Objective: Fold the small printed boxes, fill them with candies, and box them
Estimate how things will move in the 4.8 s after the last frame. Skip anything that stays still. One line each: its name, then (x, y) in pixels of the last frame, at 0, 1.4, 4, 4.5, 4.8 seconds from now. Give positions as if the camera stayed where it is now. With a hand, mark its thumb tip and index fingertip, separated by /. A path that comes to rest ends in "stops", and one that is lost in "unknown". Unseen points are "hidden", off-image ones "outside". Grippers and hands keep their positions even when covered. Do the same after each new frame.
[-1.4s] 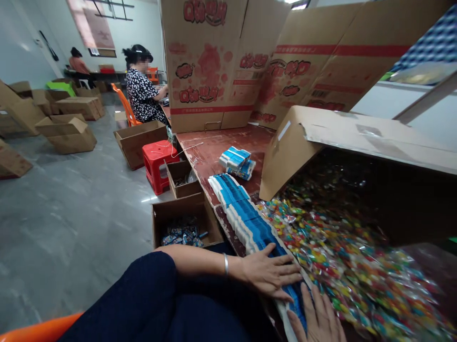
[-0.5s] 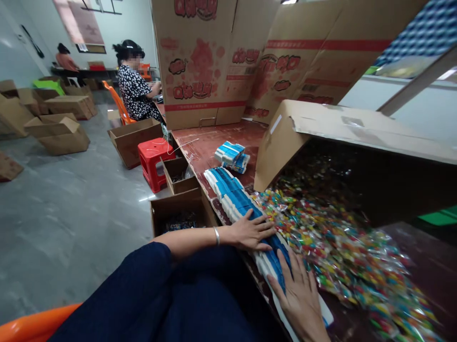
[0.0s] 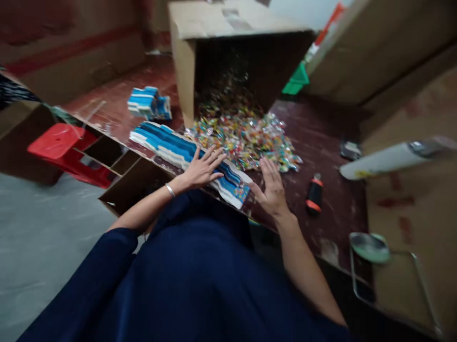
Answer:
small blue printed candy box: (240, 191) (218, 193) (217, 195) (218, 200) (218, 201)
left hand: (223, 175)/(226, 156) (215, 189)/(228, 182) (217, 196)/(217, 183) stops
right hand: (246, 184)/(257, 161) (233, 196)/(239, 173) (221, 183)/(218, 184) (225, 184)/(219, 185) (225, 183)/(220, 190)

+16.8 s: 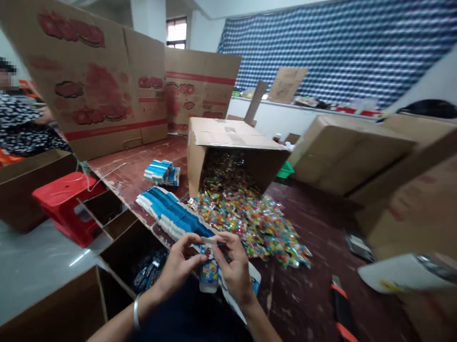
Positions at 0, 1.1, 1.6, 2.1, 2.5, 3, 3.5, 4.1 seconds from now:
small blue printed candy box: (208, 266) (209, 276) (204, 277) (224, 274) (228, 288) (229, 271) (238, 270) (231, 277)
clear packet of colorful candies: hidden hidden hidden hidden hidden (278, 250) (242, 258) hidden
left hand: (207, 255)/(199, 244) (212, 288)/(211, 249) (210, 265)/(210, 250) (213, 285)/(213, 254) (225, 290)/(223, 281) (231, 274)/(224, 266) (238, 276)/(233, 264) (231, 280)/(230, 270)

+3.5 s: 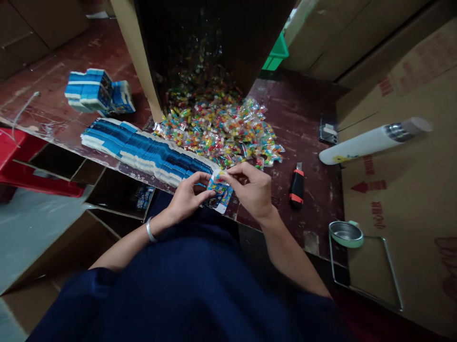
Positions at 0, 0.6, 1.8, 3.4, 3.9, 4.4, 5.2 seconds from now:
small blue printed candy box: (217, 187) (211, 194) (144, 204) hidden hidden hidden hidden
small blue printed candy box: (224, 194) (224, 194) (224, 194) (224, 194) (224, 194) (225, 198) (201, 209)
left hand: (218, 192)/(213, 182) (211, 197)/(210, 188) (145, 207)/(151, 199) unknown
right hand: (221, 174)/(228, 177) (212, 186)/(215, 187) (216, 191)/(219, 178) (229, 202)/(230, 200) (221, 205)/(228, 182) (225, 210)/(222, 196) (204, 212)/(199, 195)

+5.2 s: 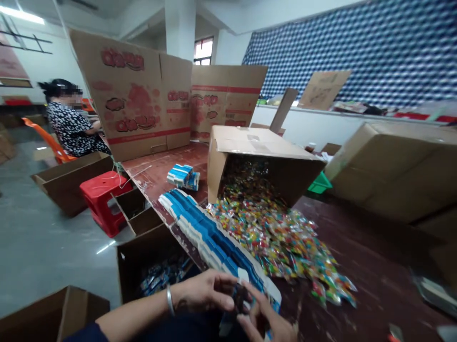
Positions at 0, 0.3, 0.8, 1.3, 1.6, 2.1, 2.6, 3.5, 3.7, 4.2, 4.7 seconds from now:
small blue printed candy box: (239, 302) (237, 290) (239, 295) (234, 299) (234, 304) (229, 308) (198, 307) (250, 288) (247, 287) (245, 300) (239, 295)
left hand: (235, 302)/(248, 294) (238, 297)/(241, 294) (240, 295)/(240, 275) (236, 297)/(233, 272) (236, 301)/(239, 274) (233, 296)/(230, 284) (194, 308)/(200, 307) (244, 296)/(242, 273) (242, 293)/(239, 264) (244, 299)/(237, 275) (235, 298)/(240, 272)
right hand: (242, 307)/(239, 282) (241, 300)/(250, 291) (248, 288)/(247, 281) (241, 284)/(246, 288) (241, 283)/(246, 289) (264, 285)/(258, 282) (307, 285)/(309, 280) (248, 280)/(248, 271) (248, 288)/(251, 270) (249, 285)/(251, 283) (244, 276)/(246, 288)

